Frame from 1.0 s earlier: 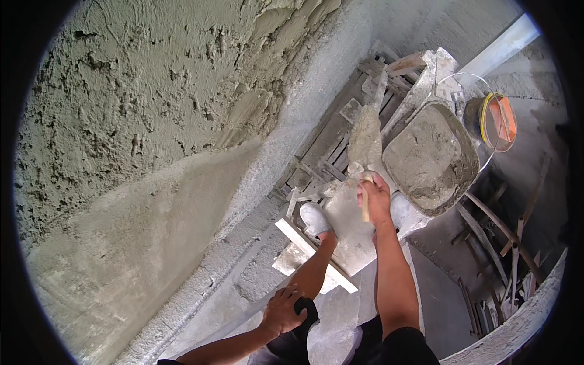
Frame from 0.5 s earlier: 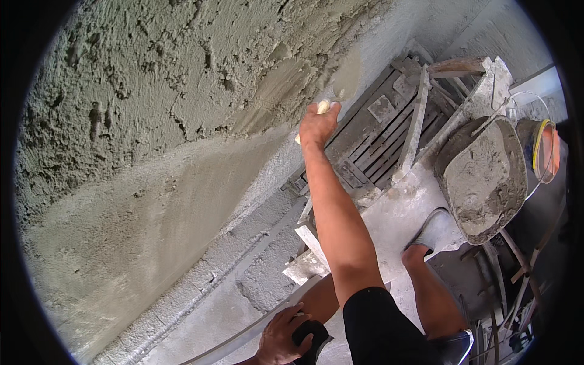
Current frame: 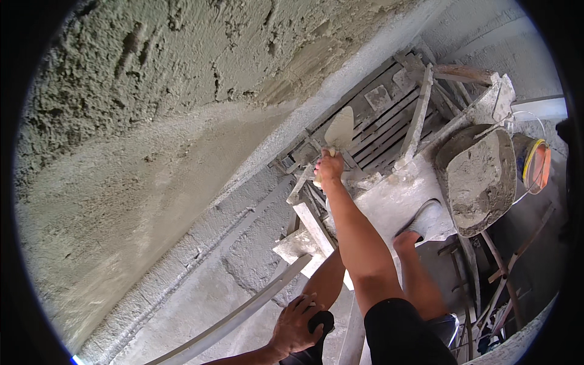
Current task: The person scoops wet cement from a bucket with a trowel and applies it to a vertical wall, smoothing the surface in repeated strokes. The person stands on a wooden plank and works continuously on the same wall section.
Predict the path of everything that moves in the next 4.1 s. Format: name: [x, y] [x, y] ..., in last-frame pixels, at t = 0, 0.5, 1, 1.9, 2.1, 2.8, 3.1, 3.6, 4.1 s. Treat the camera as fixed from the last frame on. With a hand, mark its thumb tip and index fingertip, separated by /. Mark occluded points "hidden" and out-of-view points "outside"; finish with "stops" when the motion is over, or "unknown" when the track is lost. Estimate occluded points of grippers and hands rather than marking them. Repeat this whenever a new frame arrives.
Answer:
steel trowel with pale wooden handle: [338, 140] [300, 122] [294, 118] [318, 130] [302, 117] [255, 147] [443, 193] [478, 162] [466, 173]
left hand: [322, 325]/[321, 307] [309, 324]/[305, 303] [308, 324]/[307, 304] [319, 326]/[318, 308] [313, 326]/[313, 308] [319, 329]/[320, 311] [328, 330]/[328, 313] [337, 331]/[337, 314] [345, 328]/[339, 310]
right hand: [323, 147]/[326, 151] [288, 125]/[290, 128] [274, 132]/[278, 136] [302, 145]/[294, 147] [308, 126]/[290, 129] [268, 161]/[256, 184] [429, 219]/[428, 226] [479, 182]/[482, 176] [461, 195]/[466, 183]

